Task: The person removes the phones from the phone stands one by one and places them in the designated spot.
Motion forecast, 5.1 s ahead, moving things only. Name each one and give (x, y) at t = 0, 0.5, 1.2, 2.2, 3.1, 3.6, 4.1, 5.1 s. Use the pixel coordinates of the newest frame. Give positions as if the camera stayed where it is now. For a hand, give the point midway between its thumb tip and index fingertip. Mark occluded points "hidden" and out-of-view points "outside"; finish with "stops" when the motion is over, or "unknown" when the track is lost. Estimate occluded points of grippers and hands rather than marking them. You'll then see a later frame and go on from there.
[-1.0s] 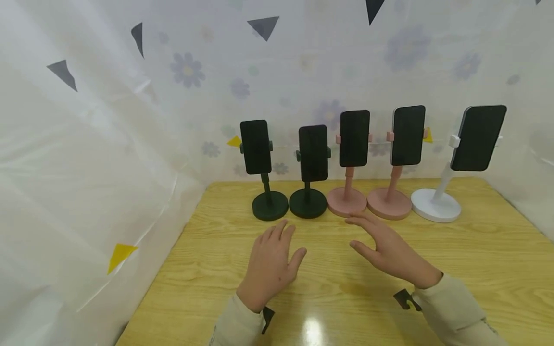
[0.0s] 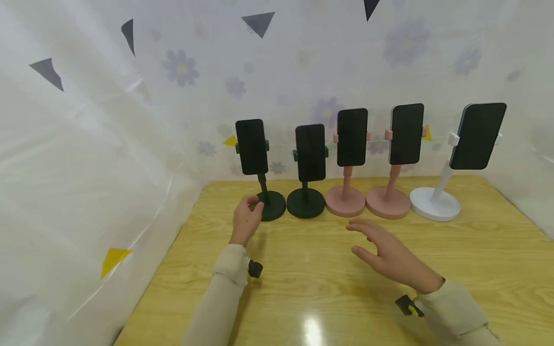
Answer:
black smartphone with light blue edge: (252, 147) (252, 147) (252, 147) (252, 148) (245, 155) (265, 170) (296, 180) (320, 193)
dark green phone stand: (263, 185) (263, 185) (262, 185) (262, 185) (260, 194) (276, 212) (302, 226) (321, 238)
left hand: (263, 199) (262, 180) (265, 177) (266, 176) (268, 189) (286, 205) (313, 218) (329, 231)
right hand: (351, 237) (358, 239) (359, 243) (360, 249) (359, 249) (357, 249) (357, 246) (351, 237)

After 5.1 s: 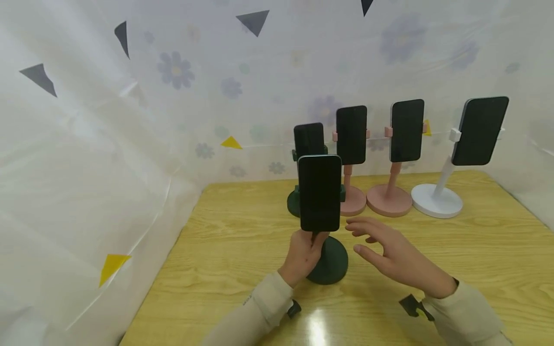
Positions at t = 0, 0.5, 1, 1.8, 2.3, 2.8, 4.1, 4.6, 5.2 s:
left hand: (330, 231) (332, 232) (332, 231) (331, 231) (307, 217) (303, 192) (308, 191) stops
right hand: (353, 238) (351, 230) (349, 200) (339, 180) (339, 181) (334, 171) (324, 173) (325, 173) (325, 177)

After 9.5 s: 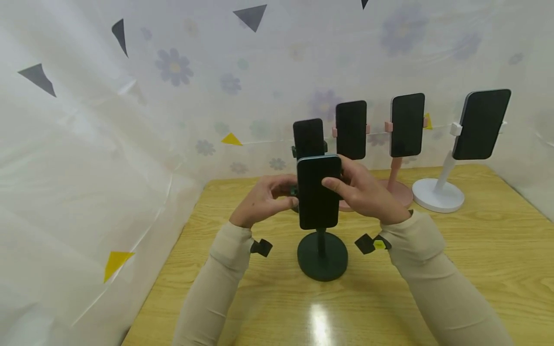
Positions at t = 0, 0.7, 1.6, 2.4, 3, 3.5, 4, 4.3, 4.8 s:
black smartphone with light blue edge: (319, 192) (318, 195) (318, 195) (319, 195) (326, 199) (363, 207) (364, 211) (391, 217) (378, 229)
left hand: (305, 194) (305, 194) (306, 194) (307, 194) (305, 194) (323, 220) (331, 229) stops
right hand: (323, 173) (322, 177) (322, 176) (322, 177) (331, 181) (369, 187) (372, 190) (394, 200) (382, 203)

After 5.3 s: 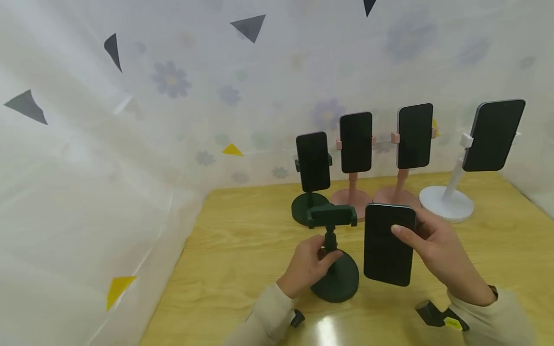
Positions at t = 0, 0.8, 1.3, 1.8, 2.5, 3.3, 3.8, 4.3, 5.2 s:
black smartphone with light blue edge: (389, 244) (394, 251) (384, 254) (387, 257) (383, 259) (380, 262) (374, 264) (363, 256) (349, 249)
dark green phone stand: (332, 245) (313, 239) (269, 204) (258, 186) (253, 185) stops
left hand: (341, 253) (322, 244) (281, 207) (268, 190) (262, 189) (249, 190) (258, 205) (330, 237) (356, 253)
right hand: (393, 221) (399, 226) (388, 231) (390, 238) (394, 247) (389, 248) (386, 249) (370, 238) (353, 236)

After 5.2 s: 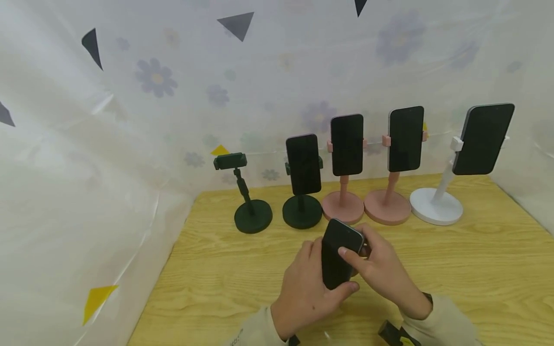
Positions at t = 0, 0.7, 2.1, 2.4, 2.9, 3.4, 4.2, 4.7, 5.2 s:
black smartphone with light blue edge: (340, 255) (324, 258) (249, 257) (248, 257) (247, 255) (246, 253) stops
left hand: (347, 259) (329, 263) (256, 263) (254, 264) (253, 262) (253, 260) (268, 229) (283, 218) (292, 207)
right hand: (344, 242) (333, 248) (336, 261) (335, 262) (337, 264) (339, 265) (342, 266) (345, 265) (349, 265)

